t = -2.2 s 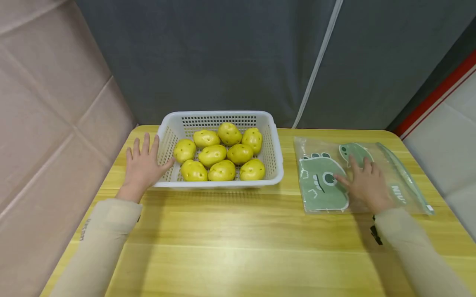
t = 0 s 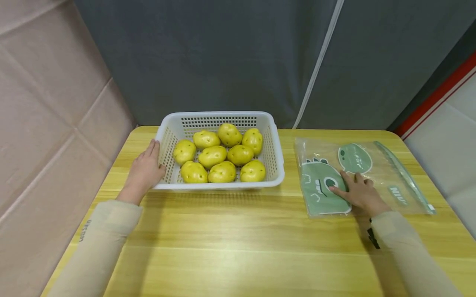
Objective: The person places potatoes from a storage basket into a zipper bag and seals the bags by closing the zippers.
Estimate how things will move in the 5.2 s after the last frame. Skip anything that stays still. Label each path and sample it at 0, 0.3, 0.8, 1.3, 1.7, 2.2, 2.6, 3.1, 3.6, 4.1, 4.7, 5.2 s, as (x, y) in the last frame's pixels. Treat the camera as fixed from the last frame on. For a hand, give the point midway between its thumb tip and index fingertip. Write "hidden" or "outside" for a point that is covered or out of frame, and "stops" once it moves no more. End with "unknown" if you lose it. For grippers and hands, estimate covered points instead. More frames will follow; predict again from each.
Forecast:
clear zipper bag with green dinosaur print: (358, 177) (358, 177) (357, 178) (354, 179) (349, 181) stops

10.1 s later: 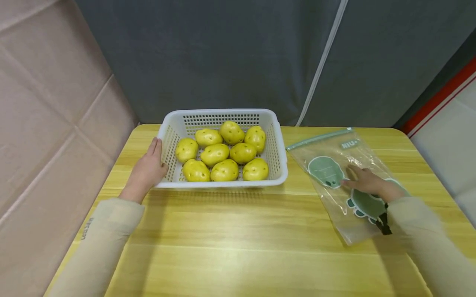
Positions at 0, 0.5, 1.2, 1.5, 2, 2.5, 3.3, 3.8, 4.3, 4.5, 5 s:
right hand: (348, 173) (342, 181) (342, 180) (343, 181) (348, 183) (336, 173) (333, 177) (336, 180) (327, 172) (324, 173) (323, 175)

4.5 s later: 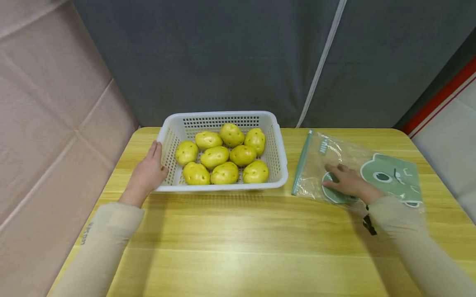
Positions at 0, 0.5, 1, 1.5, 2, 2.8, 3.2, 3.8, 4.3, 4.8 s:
clear zipper bag with green dinosaur print: (358, 177) (358, 177) (360, 176) (362, 174) (362, 175) (362, 175) (363, 174) (358, 165) (355, 154) (354, 151)
right hand: (325, 174) (324, 176) (326, 179) (331, 182) (320, 172) (304, 177) (316, 172) (334, 162) (338, 151) (335, 152)

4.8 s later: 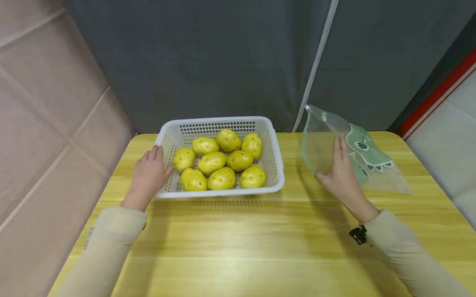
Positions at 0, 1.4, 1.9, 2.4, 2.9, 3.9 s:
left hand: (162, 156) (257, 172) (260, 181) (259, 181) (260, 181) (261, 178)

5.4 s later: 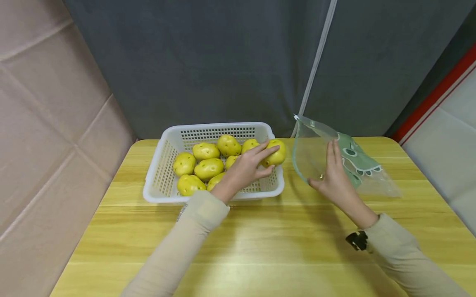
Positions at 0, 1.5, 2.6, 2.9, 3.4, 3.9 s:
clear zipper bag with green dinosaur print: (340, 159) (326, 159) stops
yellow potato: (274, 153) (292, 161) (316, 154) (323, 152) stops
left hand: (277, 157) (295, 166) (280, 157) (266, 155) (253, 157) (249, 161)
right hand: (321, 161) (312, 158) (326, 145) (328, 146) (330, 148) (331, 151)

